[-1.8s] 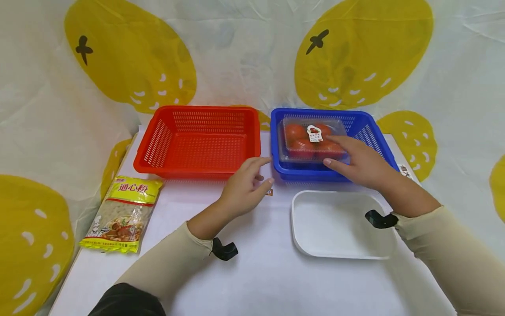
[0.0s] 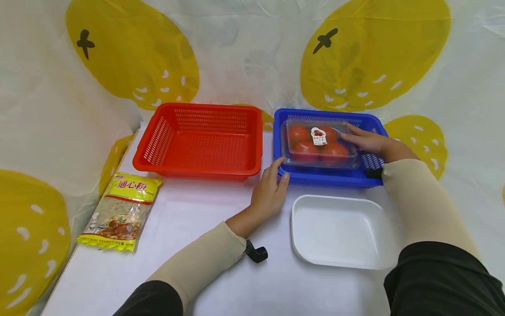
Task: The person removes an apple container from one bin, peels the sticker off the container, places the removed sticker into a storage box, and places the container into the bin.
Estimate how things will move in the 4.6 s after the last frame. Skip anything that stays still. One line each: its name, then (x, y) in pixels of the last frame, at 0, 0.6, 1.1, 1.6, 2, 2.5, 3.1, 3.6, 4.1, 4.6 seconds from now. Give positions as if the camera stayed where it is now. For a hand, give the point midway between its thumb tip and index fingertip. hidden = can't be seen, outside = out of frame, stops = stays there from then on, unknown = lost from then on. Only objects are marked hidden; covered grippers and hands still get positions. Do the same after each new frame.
clear plastic container of red fruit: (319, 143) (320, 141) (322, 141) (330, 134) (345, 123) (350, 135) (317, 163) (264, 191) (225, 219) (209, 235)
white sticker with red fruit picture: (319, 136) (318, 135) (318, 134) (327, 126) (342, 113) (348, 123) (315, 152) (264, 180) (226, 207) (209, 224)
left hand: (292, 166) (293, 166) (292, 165) (293, 165) (293, 167) (290, 178) (257, 146) (217, 155) (184, 183) (178, 199)
right hand: (350, 126) (349, 123) (351, 120) (364, 115) (383, 107) (394, 114) (364, 137) (314, 165) (274, 192) (255, 211)

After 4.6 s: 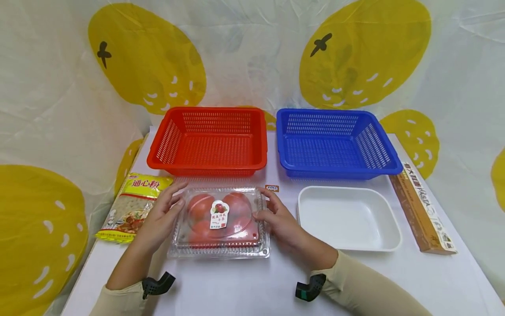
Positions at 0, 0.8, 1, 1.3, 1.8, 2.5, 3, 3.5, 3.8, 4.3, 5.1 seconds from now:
white sticker with red fruit picture: (219, 214) (219, 217) (220, 218) (220, 218) (220, 218) (219, 219) (219, 218) (249, 209) (308, 204) (338, 218) (341, 219)
right hand: (260, 202) (261, 201) (261, 201) (257, 195) (230, 208) (222, 212) (219, 206) (253, 196) (313, 193) (341, 210) (343, 210)

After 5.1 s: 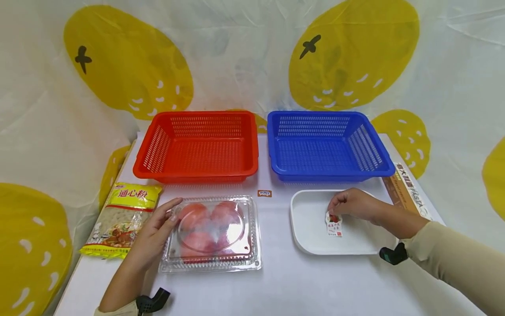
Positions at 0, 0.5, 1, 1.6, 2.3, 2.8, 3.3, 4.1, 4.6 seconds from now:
clear plastic container of red fruit: (211, 233) (211, 233) (211, 233) (211, 233) (211, 233) (212, 233) (210, 235) (222, 227) (227, 204)
left hand: (183, 208) (184, 208) (183, 208) (183, 208) (170, 208) (165, 212) (166, 209) (139, 165) (147, 162)
right hand: (336, 214) (331, 212) (332, 211) (284, 201) (252, 208) (248, 209) (248, 211) (263, 204) (274, 180)

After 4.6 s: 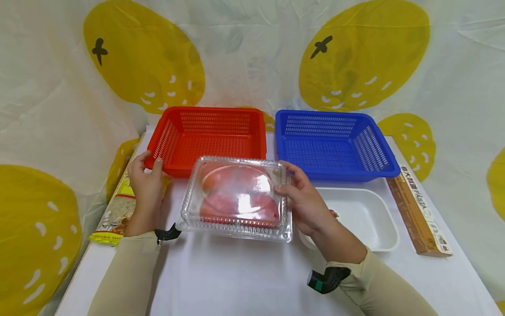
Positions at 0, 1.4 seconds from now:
clear plastic container of red fruit: (237, 197) (208, 128)
right hand: (283, 175) (241, 108)

